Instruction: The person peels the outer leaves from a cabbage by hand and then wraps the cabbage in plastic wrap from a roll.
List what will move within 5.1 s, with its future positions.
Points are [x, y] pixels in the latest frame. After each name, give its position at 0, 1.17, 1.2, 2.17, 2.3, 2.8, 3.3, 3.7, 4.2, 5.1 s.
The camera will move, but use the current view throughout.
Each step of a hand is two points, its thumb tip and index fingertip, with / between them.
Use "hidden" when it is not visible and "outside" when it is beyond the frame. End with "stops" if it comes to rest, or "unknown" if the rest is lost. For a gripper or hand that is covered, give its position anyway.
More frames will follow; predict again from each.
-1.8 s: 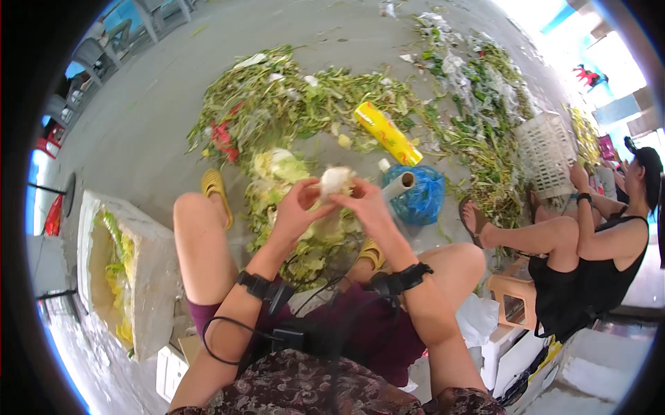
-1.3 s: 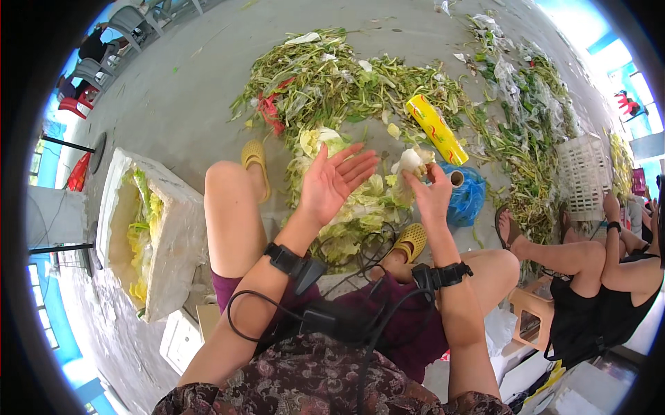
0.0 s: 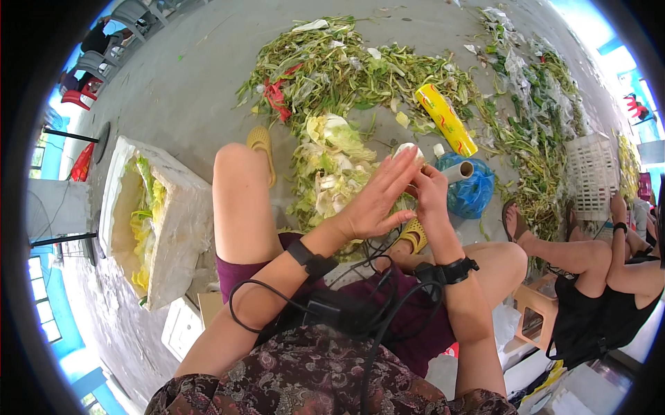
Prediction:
pale napa cabbage: [406, 166] [401, 173] [401, 174] [427, 154] [425, 157] [404, 159] [421, 151] [415, 160] [384, 171] [320, 184]
left hand: [416, 214]/[415, 155] [328, 133]/[362, 125] [329, 133]/[362, 125] [342, 136]/[370, 131] [324, 133]/[364, 134] [322, 137]/[363, 142] [362, 149]/[358, 144] [388, 180]/[380, 158] [391, 191]/[387, 173] [318, 200]/[313, 192]
right hand: [407, 166]/[407, 169] [432, 153]/[431, 152] [430, 153]/[428, 151] [428, 154]/[438, 149] [430, 153]/[441, 147] [401, 167]/[413, 147] [460, 149]/[462, 142] [450, 148]/[450, 141] [388, 182]/[388, 163] [401, 184]/[398, 170]

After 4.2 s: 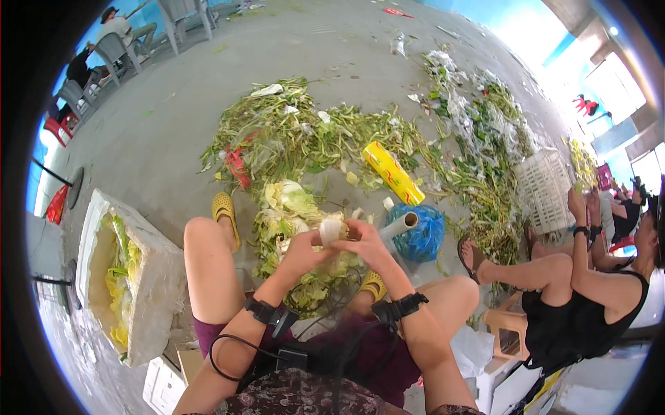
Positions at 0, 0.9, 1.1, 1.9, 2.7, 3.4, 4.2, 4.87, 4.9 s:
pale napa cabbage: [332, 233] [278, 249] [286, 256] [274, 254] [256, 248] [260, 240] [251, 246] [263, 245] [261, 245]
left hand: [340, 251]/[335, 234] [278, 264]/[273, 257] [283, 269]/[278, 263] [274, 257]/[269, 259] [260, 250]/[255, 250] [264, 243]/[258, 242] [249, 244]/[245, 249] [262, 248]/[258, 249] [264, 249]/[260, 249]
right hand: [336, 243]/[335, 226] [352, 241]/[348, 228] [341, 250]/[337, 234] [360, 286]/[358, 277] [357, 285]/[355, 267] [358, 287]/[352, 271] [355, 323]/[356, 322] [361, 280]/[361, 277] [363, 278]/[362, 275]

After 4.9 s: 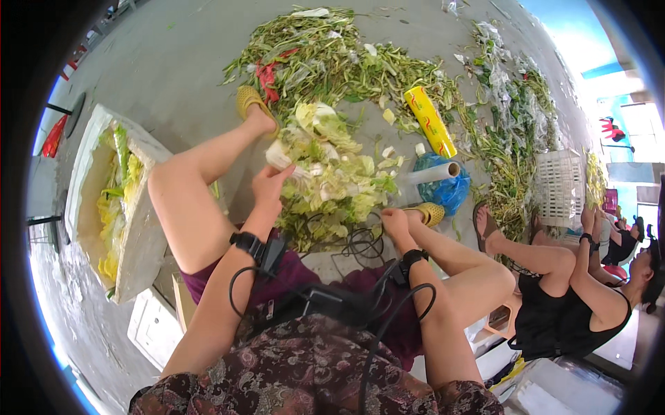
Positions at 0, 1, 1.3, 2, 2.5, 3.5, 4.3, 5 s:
pale napa cabbage: [290, 164] [306, 172] [305, 173] [300, 185] [299, 183] [304, 178] [298, 178] [299, 179]
small pale cabbage leaf scrap: hidden [385, 154] [370, 171] hidden hidden hidden hidden hidden
left hand: [293, 168]/[287, 169] [313, 175]/[307, 169] [306, 178]/[303, 176] [300, 186]/[296, 184] [300, 189]/[296, 186] [306, 181]/[303, 177] [299, 177]/[295, 176] [299, 175]/[294, 177]
right hand: [383, 218]/[382, 215] [393, 164]/[388, 164] [395, 186]/[387, 181] [412, 216]/[409, 207] [403, 225]/[403, 221] [329, 270]/[333, 269] [374, 202]/[359, 211] [367, 247]/[371, 249]

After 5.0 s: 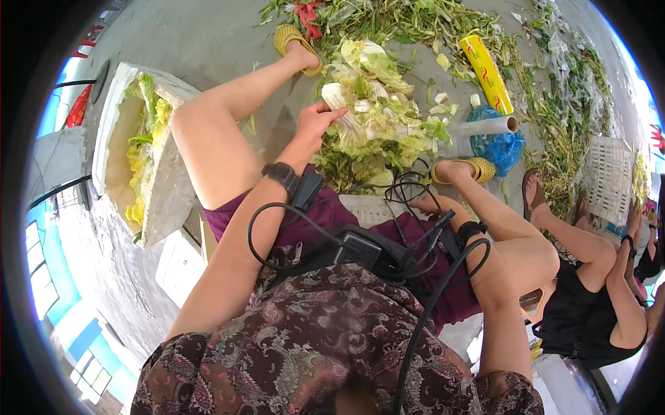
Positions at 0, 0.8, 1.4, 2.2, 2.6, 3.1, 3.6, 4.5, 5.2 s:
pale napa cabbage: [345, 114] [345, 116] [339, 110] [339, 114] [363, 116] [406, 134] [455, 122] [490, 138] [478, 142]
left hand: [346, 110]/[339, 113] [348, 112]/[343, 114] [341, 110]/[336, 114] [340, 112]/[334, 116] [363, 112]/[359, 107] [407, 140]/[406, 131] [353, 90]/[371, 98] [371, 194]/[354, 189] [367, 205]/[354, 218]
right hand: [413, 196]/[417, 199] [400, 211]/[400, 213] [423, 154]/[419, 160] [421, 180]/[419, 175] [417, 150]/[416, 143] [403, 150]/[409, 148] [448, 127]/[454, 129] [500, 131]/[496, 124] [486, 133]/[482, 127]

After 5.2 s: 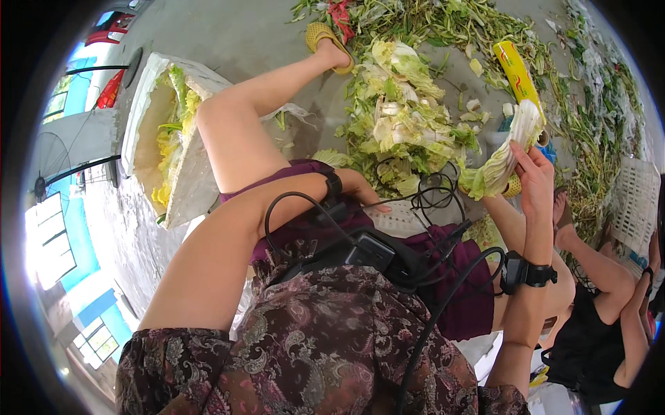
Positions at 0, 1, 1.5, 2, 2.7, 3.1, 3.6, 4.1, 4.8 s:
pale napa cabbage: [506, 156] [503, 157] [505, 159] [499, 164] [500, 156] [498, 142] [454, 99] [482, 63] [502, 64]
large green cabbage leaf with white rib: hidden hidden hidden hidden [387, 111] [395, 123] [397, 127] [429, 87] [454, 102]
left hand: [391, 209]/[378, 220] [380, 145]/[381, 153] [397, 155]/[397, 156] [382, 136]/[376, 135] [374, 85]/[368, 76] [374, 87]/[370, 81] [385, 80]/[379, 80] [430, 41]/[422, 37] [467, 70]/[459, 64]
right hand: [515, 147]/[512, 141] [515, 147]/[509, 141] [516, 151]/[510, 145] [507, 155]/[503, 149] [508, 147]/[503, 142] [500, 145]/[497, 137] [452, 95]/[447, 90] [465, 62]/[469, 51] [478, 74]/[482, 64]

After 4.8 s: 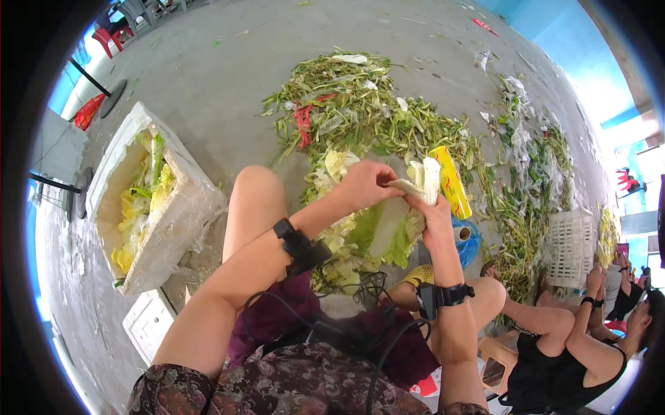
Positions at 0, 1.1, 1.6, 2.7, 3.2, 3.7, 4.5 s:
pale napa cabbage: [428, 185] [439, 189] [429, 187] [433, 191] [442, 187] stops
large green cabbage leaf with white rib: [389, 221] [397, 215] [398, 204] [401, 213] [412, 199] [406, 179] [412, 181]
left hand: [400, 195]/[395, 188] [405, 201]/[398, 191] [403, 189]/[388, 174] [402, 201]/[402, 193] [409, 205]/[404, 191] [404, 193]/[396, 188] [410, 180]/[393, 159]
right hand: [408, 197]/[413, 184] [423, 193]/[427, 181] [405, 202]/[412, 187] [411, 209]/[416, 189] [425, 197]/[428, 183] [416, 197]/[420, 182] [419, 196]/[428, 185]

